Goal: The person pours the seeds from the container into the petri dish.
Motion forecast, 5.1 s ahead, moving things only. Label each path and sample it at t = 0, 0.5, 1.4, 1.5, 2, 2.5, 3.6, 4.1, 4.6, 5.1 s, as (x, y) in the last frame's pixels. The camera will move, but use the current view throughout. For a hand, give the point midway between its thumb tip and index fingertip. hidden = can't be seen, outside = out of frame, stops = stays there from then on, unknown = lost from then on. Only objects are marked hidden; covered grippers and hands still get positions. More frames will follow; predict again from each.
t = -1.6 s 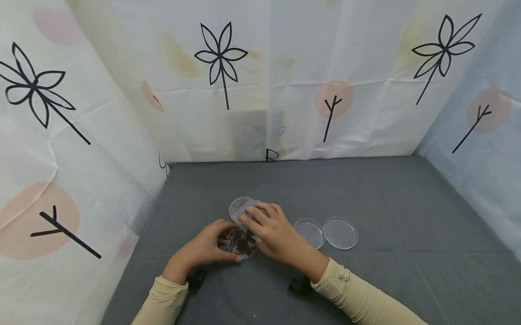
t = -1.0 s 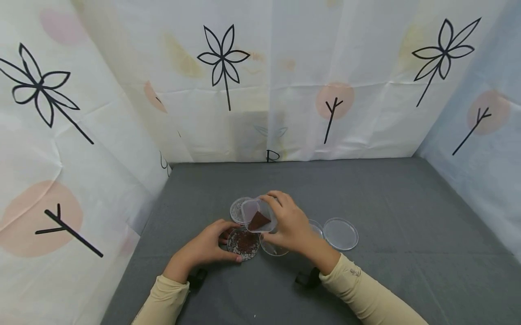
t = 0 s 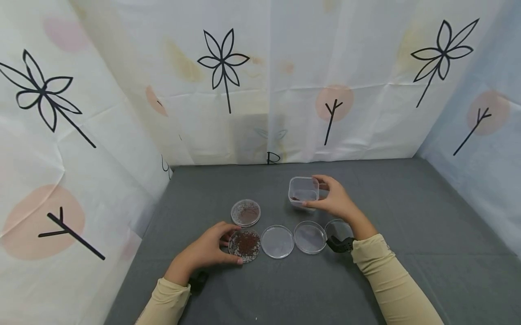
clear round petri dish lid: (278, 242) (278, 242) (278, 242) (278, 242) (278, 242) (278, 241) (279, 237) (280, 230) (274, 228) (259, 244)
right hand: (307, 190) (310, 191) (309, 187) (305, 188) (278, 220) (280, 239) (282, 237) (282, 232) (267, 229) (253, 249)

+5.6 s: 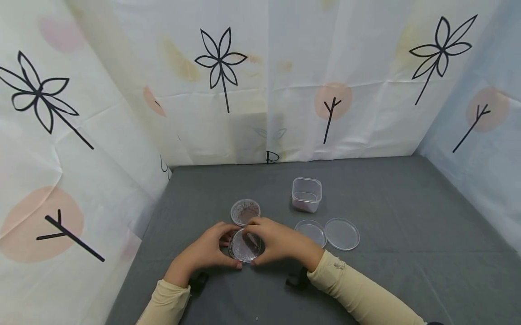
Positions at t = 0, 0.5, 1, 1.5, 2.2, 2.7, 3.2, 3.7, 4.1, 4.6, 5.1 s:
clear square plastic seed container: (307, 195) (307, 195) (307, 195) (307, 195) (307, 195) (309, 195) (308, 195) (308, 194) (308, 196) (312, 193) (324, 203)
left hand: (241, 248) (240, 249) (240, 249) (239, 249) (242, 239) (272, 234) (307, 239) stops
right hand: (244, 252) (240, 252) (240, 252) (244, 251) (295, 205) (313, 193) (314, 191) (313, 190) (313, 193) (316, 191) (327, 205)

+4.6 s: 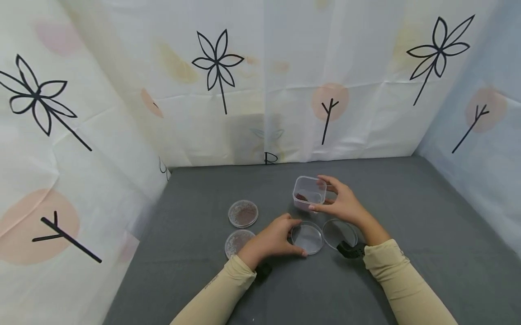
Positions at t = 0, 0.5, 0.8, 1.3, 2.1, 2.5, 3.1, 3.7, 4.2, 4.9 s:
clear square plastic seed container: (309, 194) (321, 204) (322, 211) (319, 211) (312, 211) (312, 211) (313, 212) (312, 213) (314, 208) (312, 196)
right hand: (313, 192) (324, 206) (325, 212) (323, 217) (314, 220) (314, 221) (314, 222) (313, 222) (319, 213) (315, 194)

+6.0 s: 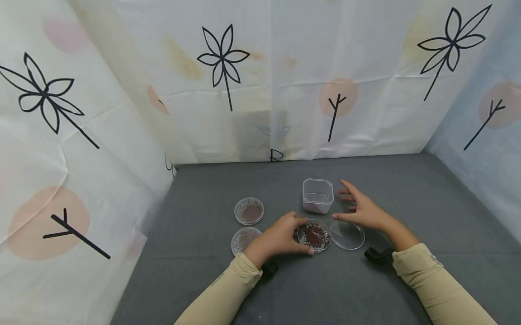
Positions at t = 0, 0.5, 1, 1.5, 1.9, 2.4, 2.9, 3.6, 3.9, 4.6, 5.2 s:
clear round petri dish lid: (347, 234) (347, 234) (347, 234) (348, 229) (345, 214) (348, 214) (341, 226) (327, 234) (321, 234) (316, 235) (315, 235)
right hand: (337, 198) (347, 227) (348, 235) (350, 229) (347, 215) (347, 213) (333, 224) (322, 239) (318, 242) stops

